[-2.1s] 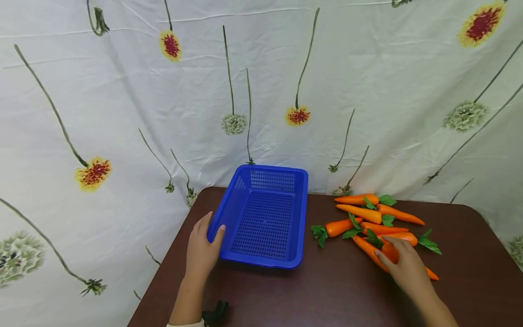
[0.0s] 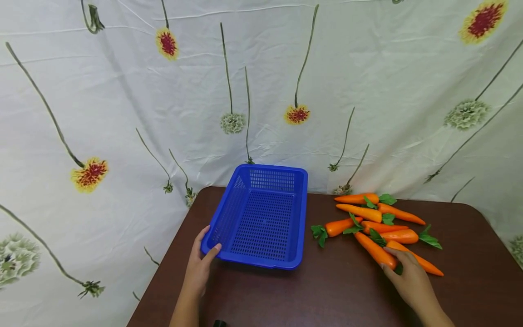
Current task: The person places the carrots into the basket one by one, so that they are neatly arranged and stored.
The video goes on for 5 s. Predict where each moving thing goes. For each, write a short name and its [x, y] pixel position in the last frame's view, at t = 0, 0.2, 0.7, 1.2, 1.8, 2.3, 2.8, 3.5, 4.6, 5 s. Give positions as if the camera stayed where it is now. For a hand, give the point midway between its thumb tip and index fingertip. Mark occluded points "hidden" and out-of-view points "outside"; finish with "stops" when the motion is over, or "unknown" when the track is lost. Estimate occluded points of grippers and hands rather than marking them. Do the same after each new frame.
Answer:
orange toy carrot with green leaves: [377, 251] [376, 250] [373, 247] [366, 242] [352, 233] [329, 231] [305, 232] [275, 234] [254, 239] [253, 237]
right hand: [370, 256] [370, 255] [368, 253] [361, 249] [349, 241] [329, 238] [306, 240] [276, 238] [254, 240] [253, 239]

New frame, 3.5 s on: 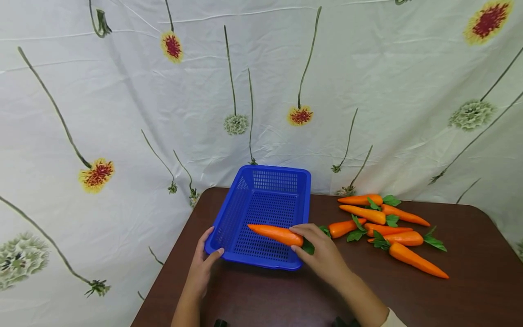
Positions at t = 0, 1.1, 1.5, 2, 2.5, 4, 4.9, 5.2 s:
orange toy carrot with green leaves: [278, 234] [257, 239] [256, 238] [255, 251] stops
right hand: [279, 239] [257, 240] [256, 239] [258, 237] [270, 232] [334, 220] [381, 236] [391, 242]

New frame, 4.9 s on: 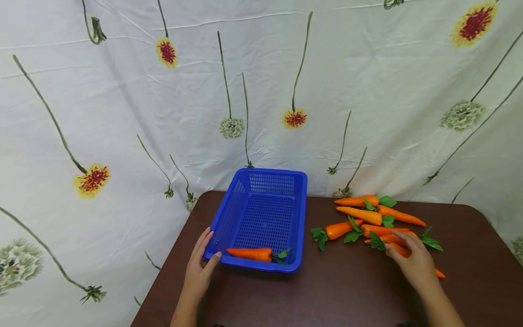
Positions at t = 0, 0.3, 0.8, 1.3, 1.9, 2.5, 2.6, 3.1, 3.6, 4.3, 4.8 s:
light orange toy carrot with green leaves: [413, 260] [413, 260] [413, 259] [413, 259] [411, 258] [396, 252] [394, 251] [380, 245] [364, 237] [336, 232] [311, 234]
right hand: [376, 236] [387, 242] [393, 249] [394, 252] [391, 252] [377, 248] [376, 247] [362, 241] [345, 233] [318, 230] [294, 233]

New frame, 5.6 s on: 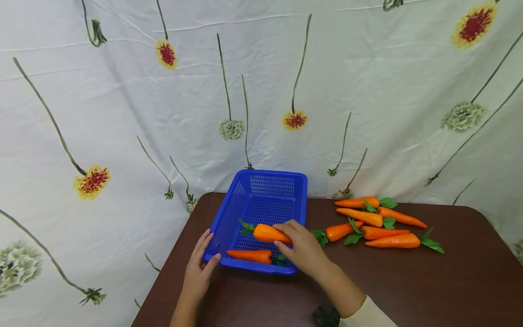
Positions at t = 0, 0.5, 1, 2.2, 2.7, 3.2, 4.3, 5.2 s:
light orange toy carrot with green leaves: [277, 235] [265, 237] [259, 235] [274, 208] stops
right hand: [263, 235] [251, 235] [246, 233] [270, 221] [298, 213] [323, 216] [374, 235] [385, 246]

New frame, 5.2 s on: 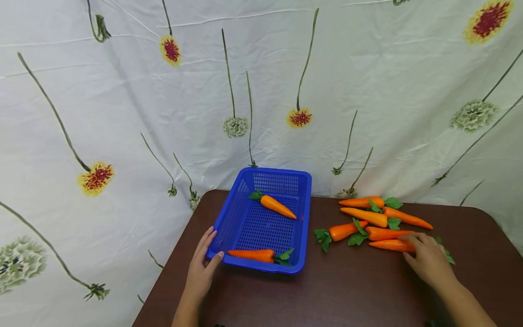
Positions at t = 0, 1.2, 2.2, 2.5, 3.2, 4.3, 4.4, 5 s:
orange toy carrot with green leaves: [396, 245] [381, 239] [337, 222] [323, 220] [288, 222] [254, 228] stops
right hand: [389, 247] [373, 241] [332, 225] [317, 222] [284, 223] [250, 228] stops

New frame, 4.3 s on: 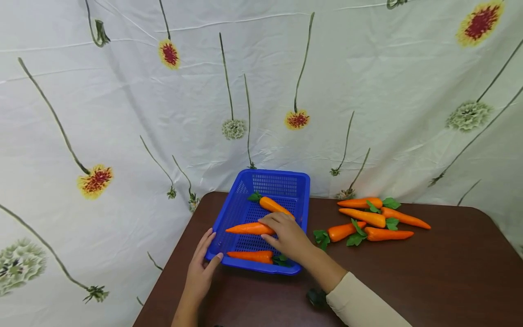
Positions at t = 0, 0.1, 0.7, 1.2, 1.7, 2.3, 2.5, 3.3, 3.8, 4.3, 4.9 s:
orange toy carrot with green leaves: [253, 229] [252, 229] [254, 229] [258, 246] stops
right hand: [249, 229] [249, 229] [250, 229] [251, 227] [255, 222] [284, 218] [295, 216] [334, 218] [349, 224] [358, 232] [366, 240]

